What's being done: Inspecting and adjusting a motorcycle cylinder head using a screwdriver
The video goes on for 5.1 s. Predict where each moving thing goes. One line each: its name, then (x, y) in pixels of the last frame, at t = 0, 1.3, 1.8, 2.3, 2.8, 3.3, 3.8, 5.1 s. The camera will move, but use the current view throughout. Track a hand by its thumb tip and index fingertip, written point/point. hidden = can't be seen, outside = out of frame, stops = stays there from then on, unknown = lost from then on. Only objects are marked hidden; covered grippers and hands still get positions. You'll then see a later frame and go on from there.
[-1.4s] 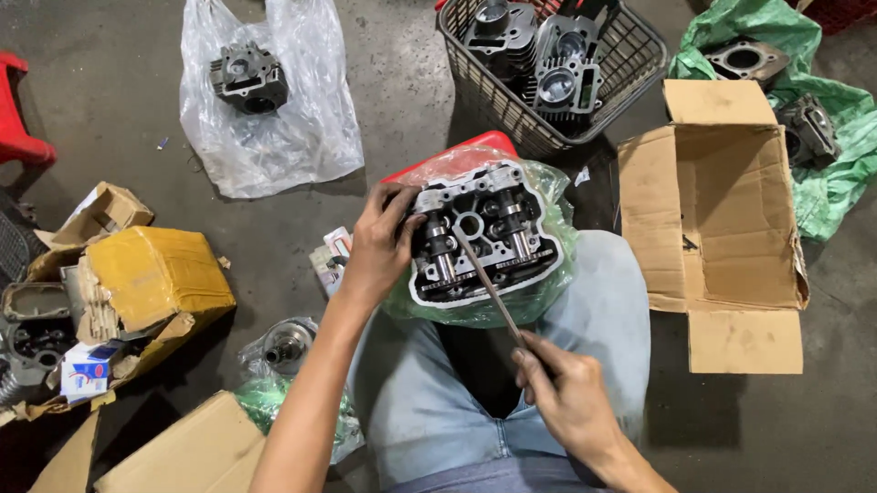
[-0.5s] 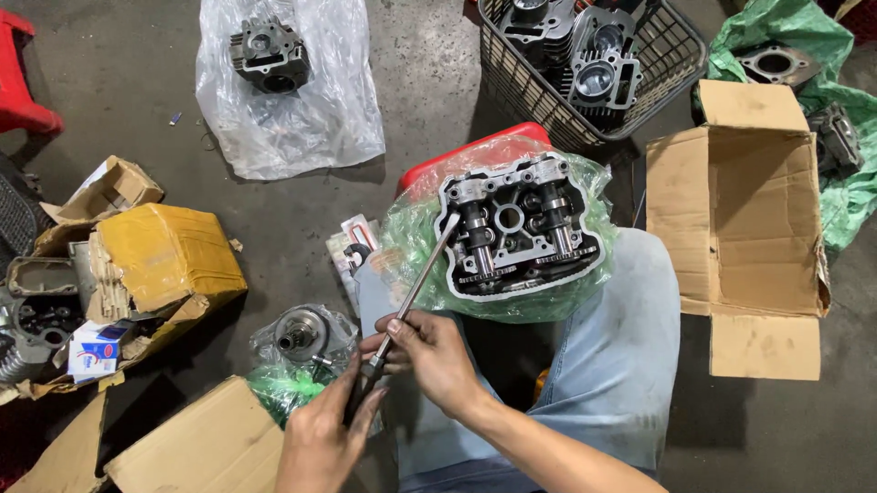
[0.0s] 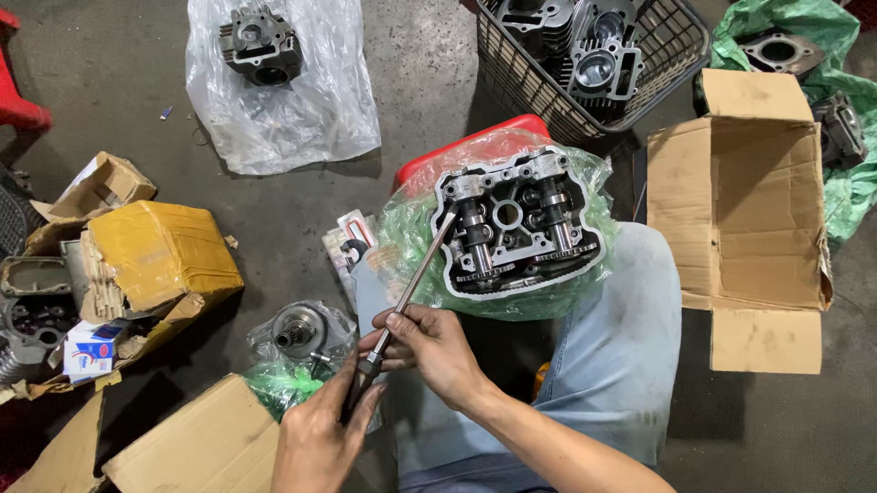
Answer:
long flat screwdriver with black handle: (393, 319) (655, 267) (644, 256) (642, 259) (642, 259) (641, 287) (407, 340) (401, 318)
left hand: (375, 394)/(351, 358) (461, 217)/(463, 178) (465, 208)/(465, 181) (468, 206)/(467, 180) (468, 205)/(467, 179) (459, 217)/(459, 175) (396, 435)/(381, 393) (377, 405)/(369, 372)
right hand: (391, 319)/(376, 326) (669, 292)/(664, 272) (657, 274)/(649, 260) (656, 277)/(647, 263) (651, 271)/(646, 263) (660, 331)/(654, 302) (405, 355)/(415, 354) (396, 324)/(401, 327)

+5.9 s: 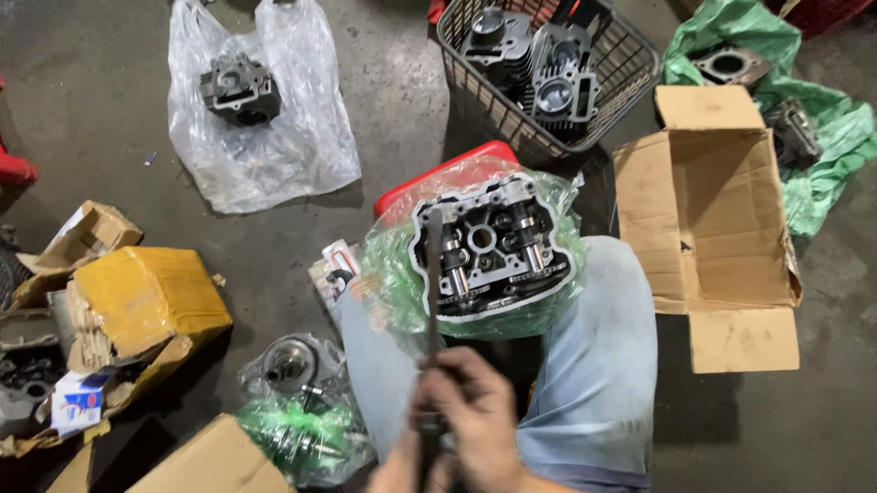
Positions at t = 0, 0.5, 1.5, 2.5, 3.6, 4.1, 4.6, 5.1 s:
long flat screwdriver with black handle: (432, 336) (643, 272) (583, 221) (496, 380) (504, 358) (505, 356) (629, 398) (583, 222)
twin-cam cylinder head with green plastic wrap: (492, 248) (489, 247) (492, 243) (493, 224) (495, 235) (500, 234) (497, 241) (476, 254)
left hand: (449, 462)/(422, 404) (426, 237)/(411, 196) (417, 345)/(426, 290) (485, 485)/(475, 457) (454, 196)/(449, 168) (435, 186)/(444, 167) (413, 246)/(399, 221) (472, 350)/(426, 316)
right hand: (434, 378)/(432, 362) (656, 306)/(651, 280) (592, 219)/(584, 221) (487, 417)/(463, 391) (524, 399)/(499, 345) (518, 397)/(504, 349) (608, 396)/(601, 351) (531, 167)/(520, 178)

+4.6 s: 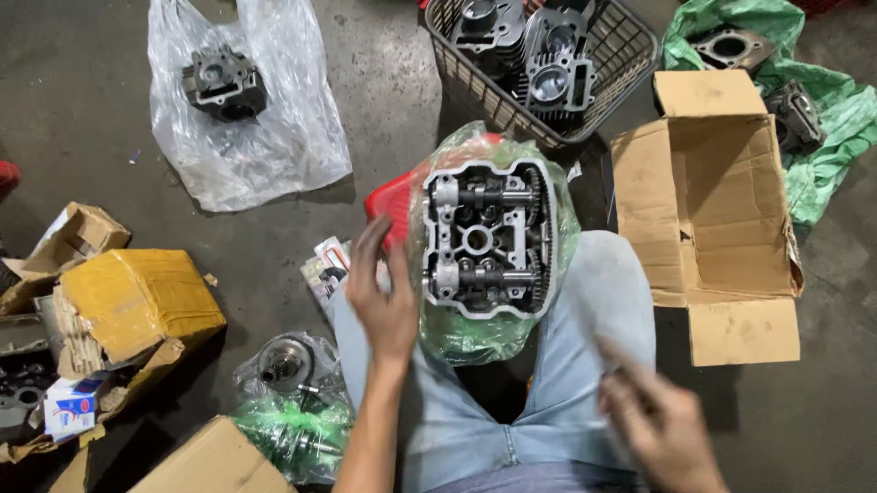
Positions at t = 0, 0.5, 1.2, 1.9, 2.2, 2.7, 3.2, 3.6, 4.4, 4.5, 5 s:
long flat screwdriver with black handle: (623, 390) (575, 217) (611, 238) (604, 237) (602, 237) (598, 235) (630, 230) (491, 385) (367, 348) stops
twin-cam cylinder head with green plastic wrap: (489, 238) (469, 251) (485, 253) stops
left hand: (406, 246)/(390, 221) (467, 348)/(420, 314) (441, 234)/(431, 199) (440, 227)/(435, 202) (441, 225)/(434, 201) (441, 224)/(433, 201) (432, 234)/(426, 201) (487, 474)/(459, 405) (338, 439)/(331, 410) stops
right hand: (603, 389)/(596, 345) (522, 162)/(512, 173) (627, 249)/(614, 243) (611, 244)/(600, 239) (610, 243)/(599, 238) (608, 240)/(596, 237) (639, 245)/(627, 235) (522, 339)/(510, 335) (374, 345)/(361, 342) stops

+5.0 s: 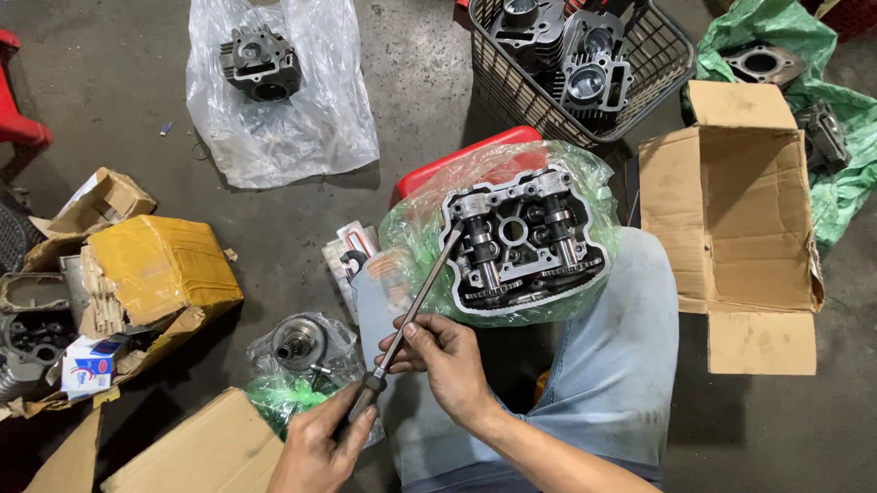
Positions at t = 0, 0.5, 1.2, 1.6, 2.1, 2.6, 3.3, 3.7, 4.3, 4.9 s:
long flat screwdriver with black handle: (400, 333) (439, 354) (648, 259) (643, 253) (721, 285) (404, 359) (407, 346) (410, 342) (635, 271) (632, 244)
left hand: (368, 415)/(361, 388) (414, 452)/(403, 408) (474, 230)/(466, 199) (475, 220)/(472, 196) (472, 277)/(453, 229) (387, 458)/(372, 421) (387, 419)/(387, 392) (389, 417)/(384, 385) (438, 291)/(433, 248) (473, 218)/(467, 194)
right hand: (410, 329)/(397, 327) (445, 359)/(430, 356) (661, 275)/(651, 258) (656, 266)/(643, 254) (712, 298)/(689, 289) (401, 367)/(394, 370) (416, 328)/(404, 333) (418, 328)/(408, 334) (643, 299)/(636, 268) (643, 260)/(631, 246)

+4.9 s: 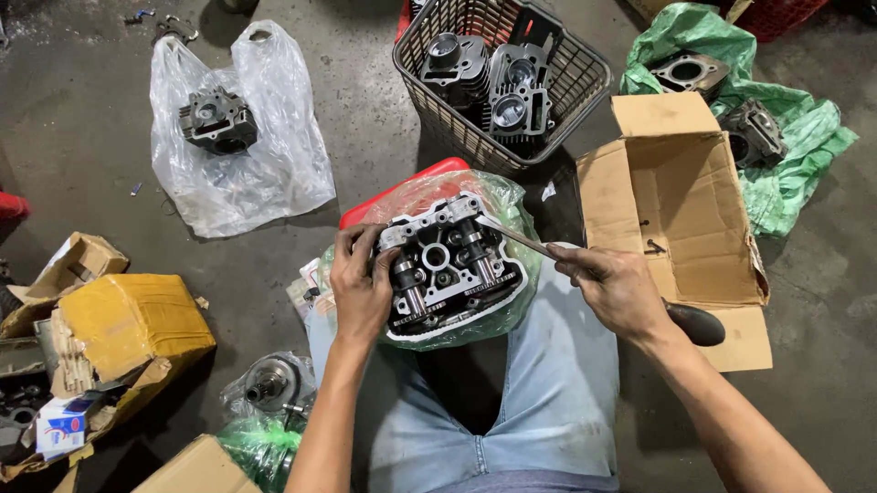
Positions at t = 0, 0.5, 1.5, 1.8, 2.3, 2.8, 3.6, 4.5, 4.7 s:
long flat screwdriver with black handle: (551, 252) (554, 250) (356, 369) (358, 370) (362, 375) (550, 280) (555, 254) (377, 394) (370, 388)
left hand: (398, 247)/(388, 226) (394, 247)/(383, 226) (340, 458)/(342, 439) (347, 453)/(342, 433) (356, 454)/(345, 429) (378, 350)/(368, 324) (390, 244)/(386, 221) (374, 492)/(381, 467) outside/(357, 466)
right hand: (564, 266)/(550, 255) (565, 263)/(555, 250) (349, 361)/(343, 363) (356, 357)/(349, 362) (360, 360)/(351, 365) (552, 304)/(544, 277) (562, 261)/(552, 252) (372, 397)/(366, 402) (362, 373)/(357, 384)

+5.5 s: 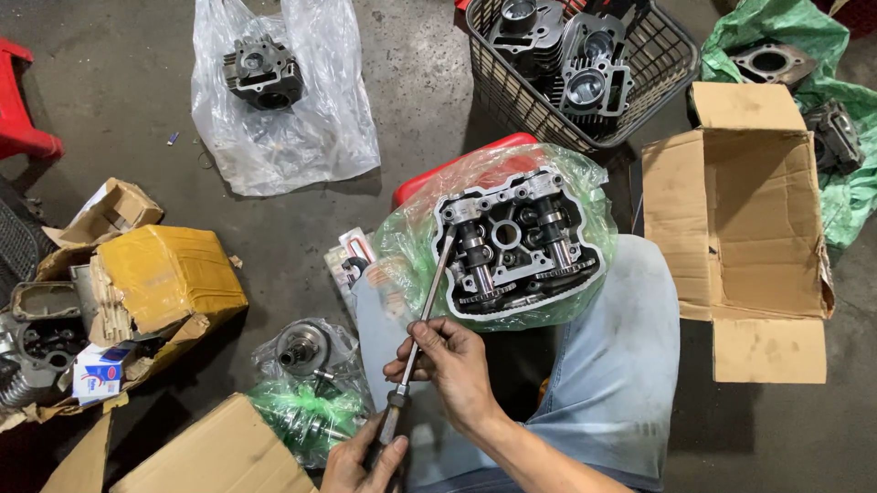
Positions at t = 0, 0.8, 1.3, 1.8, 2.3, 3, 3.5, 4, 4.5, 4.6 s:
long flat screwdriver with black handle: (414, 351) (423, 349) (663, 283) (635, 248) (636, 243) (632, 236) (548, 351) (417, 361) (420, 346) (423, 344)
left hand: (399, 445)/(394, 414) (416, 445)/(404, 412) (460, 280)/(452, 249) (469, 220)/(464, 194) (470, 218)/(466, 193) (469, 221)/(464, 196) (422, 332)/(416, 307) (409, 447)/(416, 427) (417, 430)/(420, 410) (421, 430)/(422, 405)
right hand: (416, 330)/(411, 337) (423, 350)/(416, 351) (660, 310)/(661, 272) (650, 260)/(633, 247) (652, 255)/(635, 243) (653, 253)/(635, 239) (550, 376)/(538, 365) (417, 351)/(416, 354) (419, 342)/(416, 347) (424, 341)/(420, 345)

